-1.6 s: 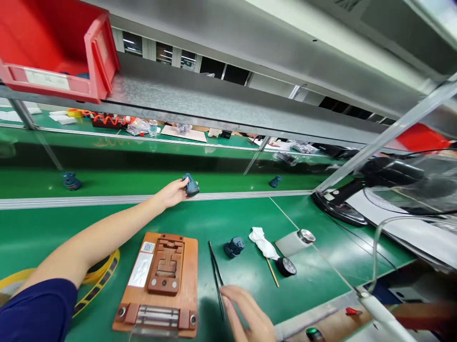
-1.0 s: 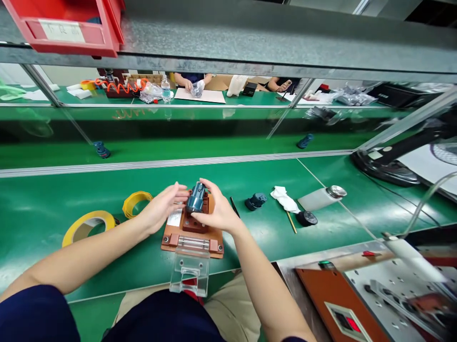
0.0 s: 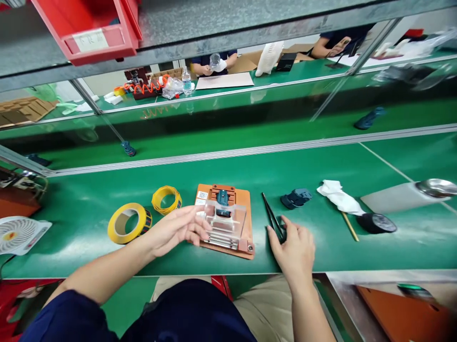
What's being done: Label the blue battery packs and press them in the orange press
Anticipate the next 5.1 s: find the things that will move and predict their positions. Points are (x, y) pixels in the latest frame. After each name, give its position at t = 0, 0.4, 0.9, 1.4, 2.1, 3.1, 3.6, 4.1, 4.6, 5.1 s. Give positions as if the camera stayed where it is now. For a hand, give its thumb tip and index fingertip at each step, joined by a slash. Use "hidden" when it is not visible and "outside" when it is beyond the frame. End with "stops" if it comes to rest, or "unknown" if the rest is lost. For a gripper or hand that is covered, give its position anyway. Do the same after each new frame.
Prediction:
black tweezers: (272, 217) (276, 218) (276, 218) (278, 215) (225, 184) (255, 179) (252, 181) (253, 183) (253, 183) (285, 187)
yellow label roll with trailing strip: (134, 222) (145, 222) (144, 224) (148, 223) (138, 232) (143, 229) (134, 227) stops
left hand: (199, 210)/(210, 210) (157, 211)/(155, 203) (161, 214)/(158, 203) (184, 178)/(181, 178) (170, 192)/(167, 193) (184, 187)/(175, 175) (221, 249)/(227, 230) (219, 245)/(227, 230) (222, 244)/(226, 217) (228, 233)/(223, 196)
right hand: (272, 227)/(282, 217) (277, 228)/(280, 221) (278, 228)/(282, 223) (282, 229)/(282, 225) (215, 190)/(218, 186) (238, 186)/(242, 187) (238, 189)/(240, 190) (237, 191)/(241, 192) (236, 192)/(240, 191) (263, 188)/(265, 186)

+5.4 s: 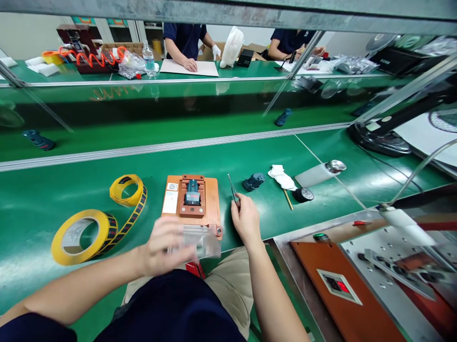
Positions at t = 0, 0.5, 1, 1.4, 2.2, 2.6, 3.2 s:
blue battery pack: (192, 192) (192, 192) (192, 192) (191, 190) (217, 206) (202, 213) (220, 209)
black tweezers: (233, 191) (239, 202) stops
clear hinged jig lid: (198, 242) (192, 256) (193, 255) (191, 255) (193, 267) stops
left hand: (193, 251)/(195, 247) (191, 269)/(199, 261) (190, 266)/(201, 262) (190, 269)/(200, 264) (216, 192)/(216, 182) (214, 189)/(207, 200) (217, 190)/(218, 182)
right hand: (235, 201)/(233, 195) (203, 206)/(192, 201) (199, 202)/(190, 199) (187, 205)/(199, 194) (229, 202)/(220, 214) (217, 211)/(206, 223) (210, 226)/(224, 200)

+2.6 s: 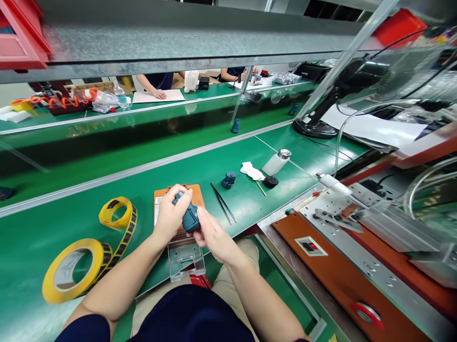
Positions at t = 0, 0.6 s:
blue battery pack: (187, 213) (201, 206)
left hand: (192, 190)/(189, 201) (193, 190)/(196, 185)
right hand: (197, 206)/(192, 221) (196, 222)/(203, 198)

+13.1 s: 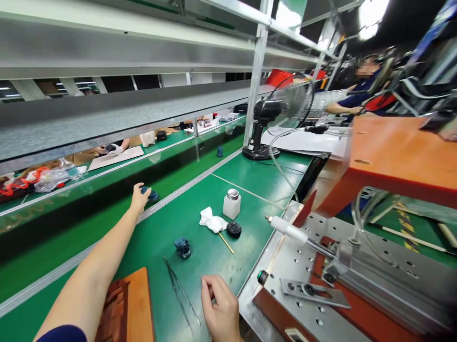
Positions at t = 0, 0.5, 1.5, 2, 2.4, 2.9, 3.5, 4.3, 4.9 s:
blue battery pack: (150, 194) (100, 269) (105, 316) stops
black tweezers: (179, 293) (179, 293) (174, 288) (171, 285) (170, 287) (93, 308) outside (98, 290) (95, 291)
left hand: (150, 185)/(148, 184) (87, 249)/(106, 252) outside outside (10, 341)/outside outside outside outside outside
right hand: (206, 282)/(201, 287) (169, 292)/(167, 287) (131, 306)/(135, 283) (177, 298)/(184, 287) (178, 298)/(185, 289) (94, 325)/(109, 305) outside (100, 300)/(113, 291) (99, 301)/(113, 292)

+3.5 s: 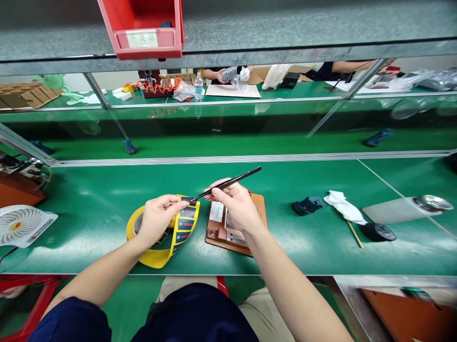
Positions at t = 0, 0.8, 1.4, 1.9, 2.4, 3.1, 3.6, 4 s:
black tweezers: (226, 183) (290, 190) (286, 189) (287, 189) (299, 187) (290, 210) stops
yellow label roll with trailing strip: (159, 234) (157, 223) (150, 225) stops
clear hinged jig lid: (234, 226) (234, 226) (234, 226) (234, 226) (234, 226) (239, 271) (243, 266) (244, 266)
left hand: (187, 203)/(183, 202) (205, 194)/(196, 184) (239, 248)/(248, 232) (240, 248)/(248, 231) (250, 250)/(249, 214) (240, 295)/(253, 296) (243, 274)/(259, 274) (240, 274)/(256, 276)
right hand: (212, 188)/(213, 186) (269, 195)/(266, 196) (266, 195)/(263, 196) (265, 195)/(264, 196) (277, 192)/(273, 192) (268, 225)/(257, 213) (251, 215)/(239, 208) (241, 206)/(235, 198)

